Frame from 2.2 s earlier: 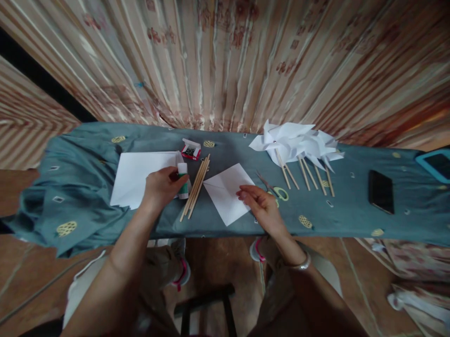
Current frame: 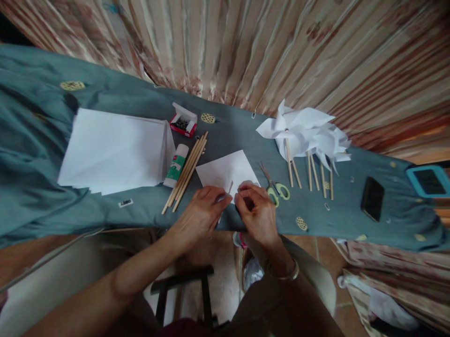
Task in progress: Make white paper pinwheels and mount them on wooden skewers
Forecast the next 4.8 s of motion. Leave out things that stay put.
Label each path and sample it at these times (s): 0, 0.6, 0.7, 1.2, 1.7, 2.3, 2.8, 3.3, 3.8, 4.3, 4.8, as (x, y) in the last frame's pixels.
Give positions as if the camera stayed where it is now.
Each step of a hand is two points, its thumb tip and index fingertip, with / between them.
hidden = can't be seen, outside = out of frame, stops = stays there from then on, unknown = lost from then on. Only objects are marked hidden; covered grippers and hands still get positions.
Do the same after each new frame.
white paper square pinwheel: (228, 181) (228, 180) (228, 180) (228, 179) (228, 178) (228, 179) (228, 178) (226, 177) (230, 180) (232, 193) (227, 197)
left hand: (221, 210)/(232, 201) (221, 209)/(231, 202) (222, 209)/(231, 202) (224, 210)/(240, 198) (225, 211)/(239, 198) (227, 211)/(238, 198) (228, 211)/(237, 199) (228, 211)/(236, 200) (223, 210)/(236, 197) (207, 205)/(217, 186) (198, 197)/(210, 188)
right hand: (240, 195)/(236, 199) (240, 195)/(236, 198) (240, 194)/(237, 199) (241, 195)/(236, 198) (240, 195)/(236, 198) (241, 195)/(236, 197) (241, 193)/(226, 188) (239, 191)/(228, 185) (256, 180)/(252, 166) (257, 201)/(250, 192) (252, 220)/(245, 201)

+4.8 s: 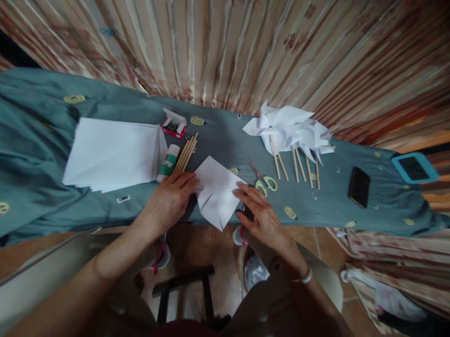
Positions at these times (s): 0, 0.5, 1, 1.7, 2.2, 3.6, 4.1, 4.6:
left hand: (189, 192)/(201, 184) (199, 179)/(213, 171) (208, 194)/(213, 194) (212, 196)/(214, 197) (208, 189)/(212, 188) (213, 199)/(218, 194) (217, 197)/(219, 195) (209, 187)/(215, 184)
right hand: (241, 210)/(233, 194) (229, 221)/(223, 202) (228, 220)/(220, 210) (227, 208)/(221, 206) (225, 203)/(225, 191) (226, 202)/(225, 192) (226, 202)/(224, 193) (226, 203)/(214, 195)

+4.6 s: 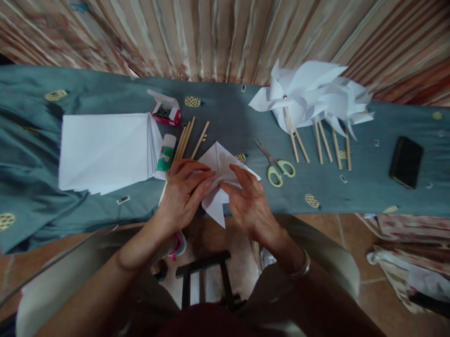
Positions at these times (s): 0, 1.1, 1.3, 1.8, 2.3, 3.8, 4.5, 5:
white paper square pinwheel: (221, 178) (221, 186) (225, 184) (232, 186) (229, 176) (220, 169) (221, 171) (224, 176)
left hand: (210, 181)/(218, 176) (206, 195)/(207, 177) (208, 185)/(212, 167) (217, 165)/(229, 144) (233, 212)/(245, 202) (182, 190)/(188, 178) (198, 207)/(206, 191) (205, 195)/(216, 183)
right hand: (233, 196)/(219, 188) (248, 176)/(243, 160) (252, 179)/(246, 166) (258, 208)/(249, 203) (263, 188)/(256, 181) (205, 204)/(202, 187) (220, 202)/(213, 194) (232, 203)/(225, 202)

